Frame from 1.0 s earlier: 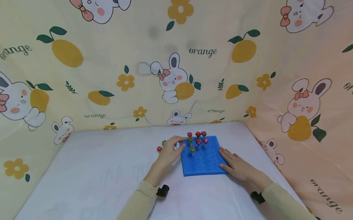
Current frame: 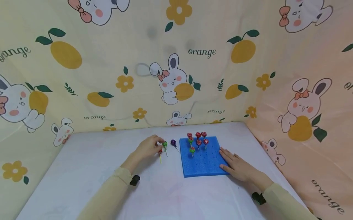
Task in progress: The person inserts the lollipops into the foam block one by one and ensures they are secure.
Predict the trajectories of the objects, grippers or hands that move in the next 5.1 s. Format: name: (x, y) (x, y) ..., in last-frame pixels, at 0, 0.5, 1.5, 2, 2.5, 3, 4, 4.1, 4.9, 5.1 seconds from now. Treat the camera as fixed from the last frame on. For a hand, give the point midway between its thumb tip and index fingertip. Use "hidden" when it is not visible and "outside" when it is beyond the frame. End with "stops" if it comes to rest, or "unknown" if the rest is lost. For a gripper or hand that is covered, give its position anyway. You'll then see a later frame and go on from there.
red lollipop with yellow stick: (160, 153) (160, 151) (160, 151) (161, 150) (163, 149) (168, 148) (184, 150) (187, 150) (197, 146) (198, 146)
left hand: (167, 145) (165, 150) (166, 149) (166, 148) (168, 146) (172, 146) (188, 148) (191, 148) (202, 145) (202, 145)

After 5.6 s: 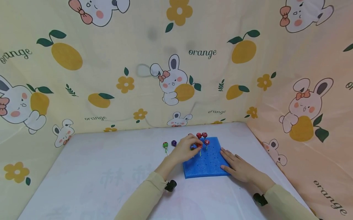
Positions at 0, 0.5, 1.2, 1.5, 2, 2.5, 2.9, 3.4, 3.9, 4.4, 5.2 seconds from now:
left hand: (205, 146) (206, 147) (207, 147) (207, 147) (207, 150) (207, 150) (207, 149) (195, 140) (177, 137) (170, 139) (170, 143)

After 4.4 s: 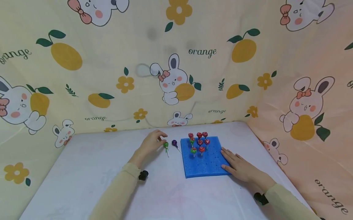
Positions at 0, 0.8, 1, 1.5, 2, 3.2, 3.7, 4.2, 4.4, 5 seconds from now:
green lollipop: (166, 145) (166, 146) (166, 146) (167, 146) (168, 146) (180, 147) (191, 147) (202, 146) (205, 146) (208, 147)
left hand: (170, 139) (171, 143) (171, 143) (172, 143) (173, 142) (184, 144) (195, 145) (206, 144) (210, 144) (214, 147)

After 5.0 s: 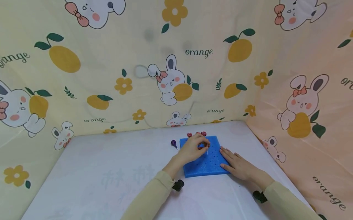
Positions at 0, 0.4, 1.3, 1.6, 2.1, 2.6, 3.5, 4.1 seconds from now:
left hand: (212, 146) (212, 147) (213, 148) (212, 149) (213, 149) (211, 147) (184, 139) (178, 139)

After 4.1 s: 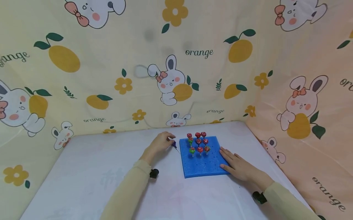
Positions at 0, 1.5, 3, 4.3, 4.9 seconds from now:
purple lollipop: (174, 144) (173, 144) (181, 146) (195, 155) (197, 156)
left hand: (178, 139) (178, 141) (186, 144) (201, 155) (203, 157)

